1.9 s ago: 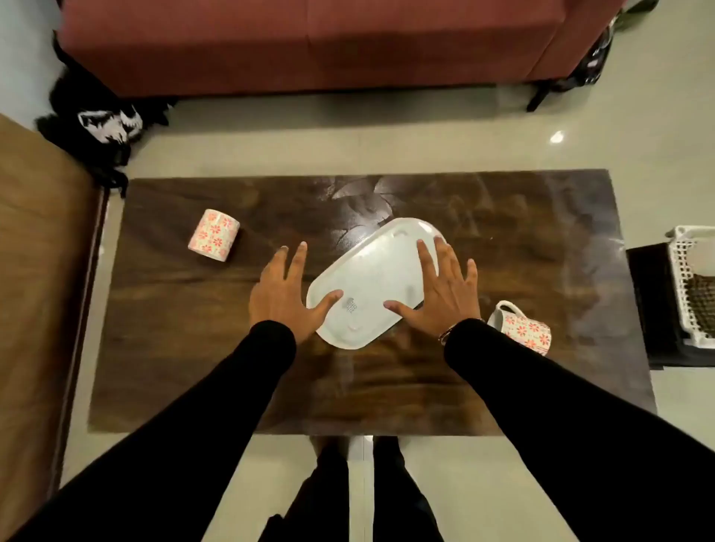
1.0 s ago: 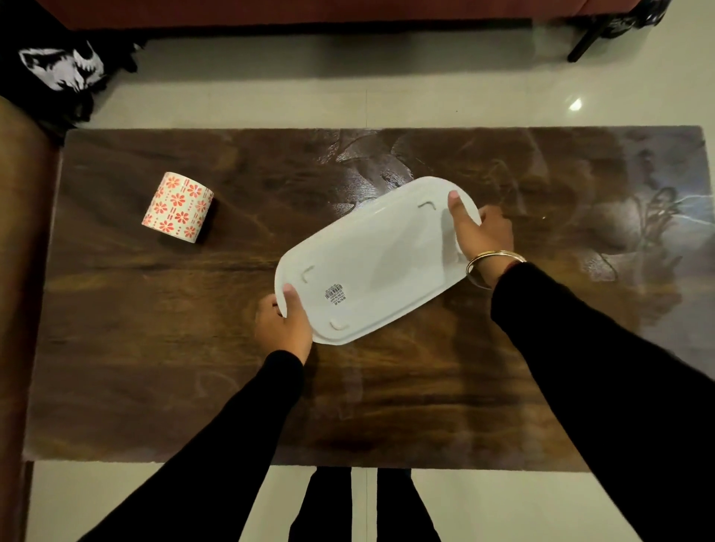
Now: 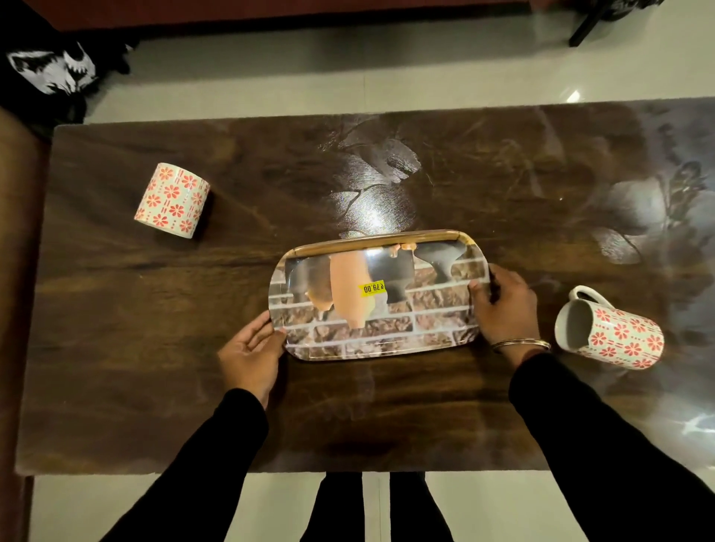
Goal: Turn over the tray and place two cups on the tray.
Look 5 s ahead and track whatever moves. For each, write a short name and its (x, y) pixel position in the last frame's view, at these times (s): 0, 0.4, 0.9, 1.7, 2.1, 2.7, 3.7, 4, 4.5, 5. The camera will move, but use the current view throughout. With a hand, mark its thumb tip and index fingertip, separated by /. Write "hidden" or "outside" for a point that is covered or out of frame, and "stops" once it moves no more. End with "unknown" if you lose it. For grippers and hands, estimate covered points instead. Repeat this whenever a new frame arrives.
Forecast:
white mug with red flowers: (611, 333) (611, 333) (611, 333) (456, 286) (450, 286) stops
white mug with red flowers: (172, 200) (172, 200) (172, 200) (172, 200) (172, 200) (182, 200) (325, 296) stops
left hand: (283, 332)/(271, 315) (280, 329)/(268, 316) (274, 339)/(260, 334) (276, 342)/(262, 340) (245, 287)/(218, 288) (214, 220)/(161, 219) (343, 315)/(296, 288) (357, 299)/(306, 276) (261, 291)/(262, 300) (272, 302)/(267, 288)
right hand: (477, 285)/(479, 273) (476, 287)/(486, 269) (508, 314)/(534, 276) (444, 321)/(455, 257) (435, 329)/(476, 240) (357, 350)/(370, 335) (330, 279)/(310, 296) (349, 280)/(312, 300) (425, 340)/(429, 347) (479, 284)/(482, 276)

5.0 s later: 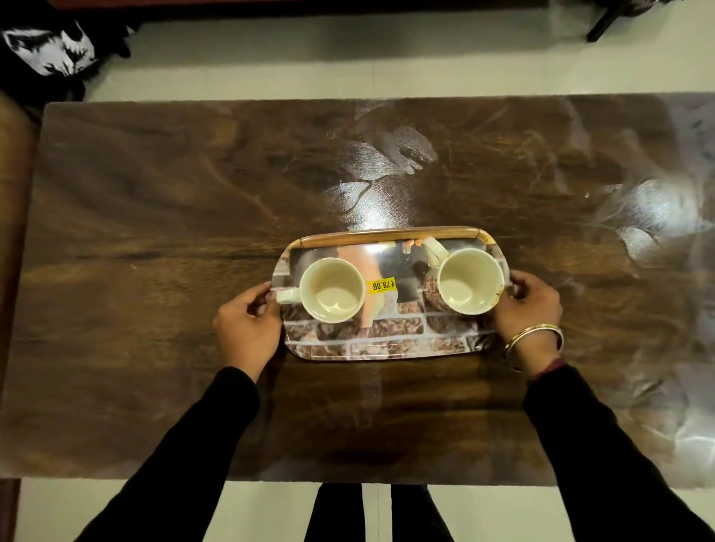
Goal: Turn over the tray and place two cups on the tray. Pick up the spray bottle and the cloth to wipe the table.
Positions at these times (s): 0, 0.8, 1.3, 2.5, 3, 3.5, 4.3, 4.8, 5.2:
printed serving tray: (391, 294) (275, 263) (135, 228) (87, 216) (77, 219) (77, 219) hidden hidden hidden
white mug with red flowers: (466, 282) (311, 202) (101, 148) (64, 136) (64, 143) (64, 143) hidden hidden hidden
white mug with red flowers: (332, 291) (227, 290) (124, 269) (90, 248) (66, 261) (66, 261) hidden hidden hidden
left hand: (273, 298)/(269, 283) (183, 332)/(174, 326) (116, 335)/(115, 337) (54, 318)/(62, 321) (207, 280)/(152, 239) (435, 293)/(380, 193) outside outside outside
right hand: (497, 285)/(499, 276) (355, 188)/(355, 178) (140, 128)/(137, 119) (108, 112)/(96, 96) (194, 219)/(221, 173) (436, 270)/(502, 197) outside outside outside

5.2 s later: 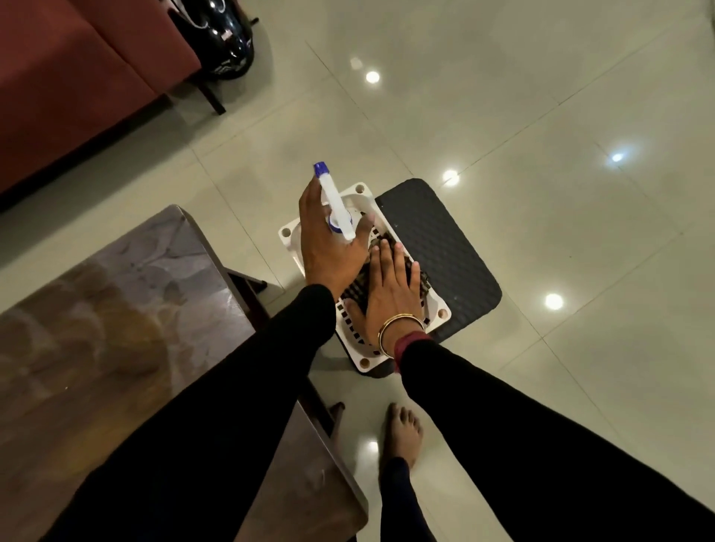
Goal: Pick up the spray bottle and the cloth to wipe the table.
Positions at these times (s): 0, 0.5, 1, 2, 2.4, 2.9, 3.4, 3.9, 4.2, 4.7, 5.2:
white spray bottle with blue nozzle: (338, 222) (327, 215) (237, 347) (173, 474) (165, 490) (230, 532) outside outside outside outside outside
brown checkered cloth: (380, 274) (383, 272) (373, 256) (135, 261) (152, 231) (162, 261) (183, 303) (210, 344) (280, 462) (282, 505) (220, 410)
left hand: (373, 220)/(321, 183) (326, 217)/(302, 172) (229, 340)/(174, 301) (122, 461)/(111, 447) (120, 471)/(103, 456) outside/(179, 519) outside outside outside outside outside
right hand: (347, 298)/(379, 247) (362, 286)/(380, 248) (393, 235)/(359, 233) (92, 296)/(105, 252) (120, 260)/(129, 224) (136, 291)/(129, 259) (156, 339)/(146, 304) (185, 384)/(171, 348) (274, 521)/(243, 492) outside/(238, 533) (189, 456)/(180, 415)

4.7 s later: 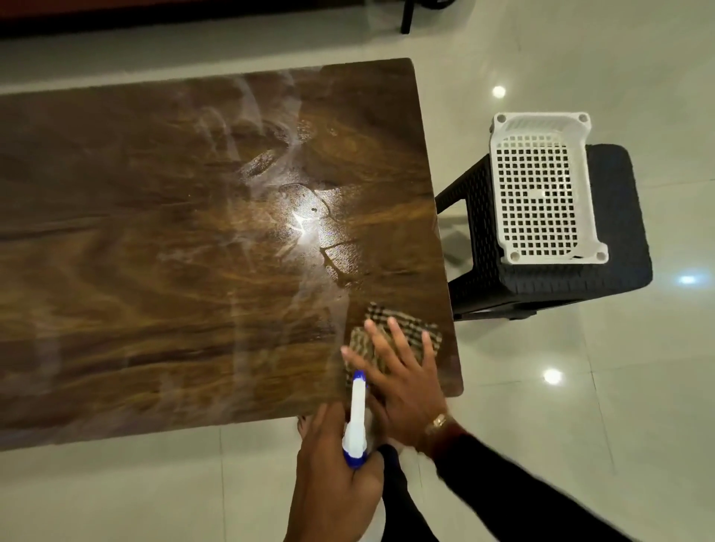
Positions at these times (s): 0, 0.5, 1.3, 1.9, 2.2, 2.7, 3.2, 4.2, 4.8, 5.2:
white spray bottle with blue nozzle: (356, 458) (326, 464) (230, 383) (225, 285) (231, 239) (214, 219) (159, 247) (127, 406) (126, 448) (137, 471)
brown checkered cloth: (391, 344) (376, 243) (308, 292) (294, 199) (365, 117) (314, 123) (223, 145) (217, 155) (222, 302) (344, 325)
left hand: (378, 454)/(362, 411) (349, 451)/(335, 425) (261, 369)/(251, 331) (253, 267)/(242, 236) (258, 228)/(245, 193) (237, 208)/(223, 177) (188, 236)/(168, 203) (162, 377)/(158, 357) (148, 451)/(153, 387) (175, 466)/(148, 431)
right hand: (362, 384)/(352, 343) (336, 263)/(341, 229) (269, 335)/(265, 296) (263, 238)/(254, 201) (331, 130)/(339, 101) (287, 154)/(283, 120) (204, 182)/(186, 157) (184, 184)/(182, 150) (188, 342)/(179, 301) (307, 348)/(319, 312)

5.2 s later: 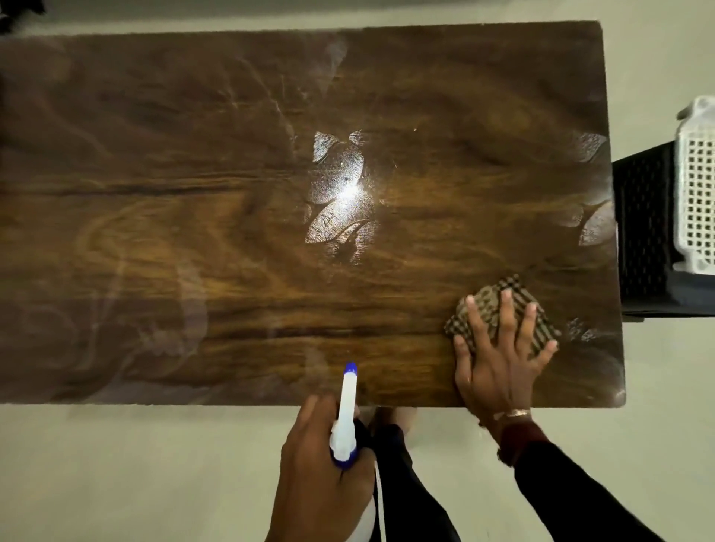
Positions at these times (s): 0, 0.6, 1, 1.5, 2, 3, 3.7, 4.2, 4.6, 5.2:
white spray bottle with blue nozzle: (346, 458) (259, 492) (238, 428) (219, 321) (236, 216) (172, 174) (129, 247) (118, 303) (120, 371) (133, 433)
brown checkered cloth: (502, 321) (340, 357) (345, 207) (396, 182) (337, 186) (293, 26) (238, 34) (299, 145) (245, 297) (211, 334)
left hand: (370, 454)/(362, 420) (291, 494)/(289, 468) (273, 408)/(244, 374) (253, 304)/(239, 264) (260, 195)/(253, 168) (203, 158)/(178, 112) (160, 240)/(137, 199) (170, 297)/(129, 247) (154, 363)/(143, 303) (184, 403)/(161, 363)
right hand: (457, 341)/(466, 304) (314, 413)/(301, 373) (302, 229)/(305, 193) (362, 207)/(364, 172) (312, 234)/(299, 198) (252, 48)/(255, 19) (203, 56)/(204, 29) (270, 182)/(266, 149) (211, 349)/(195, 312) (183, 363)/(176, 328)

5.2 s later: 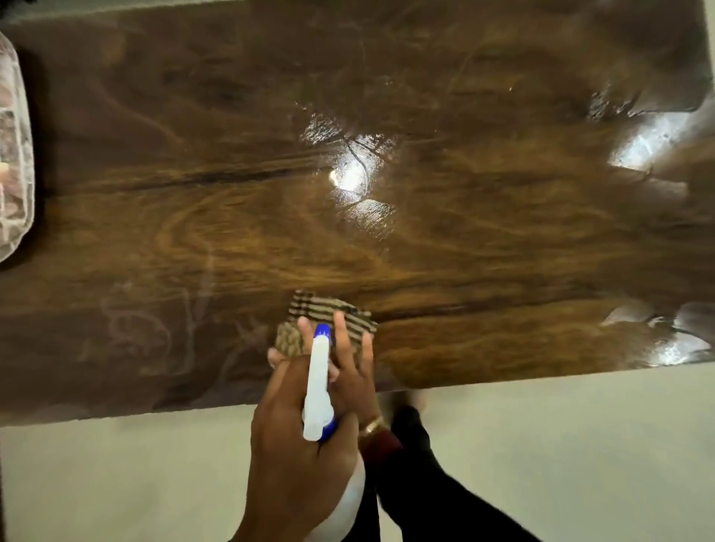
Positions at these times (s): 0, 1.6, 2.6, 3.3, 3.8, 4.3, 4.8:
white spray bottle with blue nozzle: (322, 431) (154, 460) (133, 271) (155, 163) (59, 163) (24, 204) (6, 225)
brown checkered cloth: (324, 324) (290, 323) (230, 103) (188, 35) (238, 19) (141, 114) (66, 45)
left hand: (354, 395)/(337, 354) (184, 443)/(180, 413) (168, 244)/(125, 205) (195, 128)/(154, 91) (83, 136)/(56, 113) (50, 182)/(25, 163) (37, 204)/(0, 174)
right hand: (300, 357)/(288, 321) (270, 384)/(241, 347) (197, 157)/(186, 122) (160, 94)/(140, 59) (209, 59)/(202, 24) (146, 158)/(118, 141) (70, 91)/(44, 68)

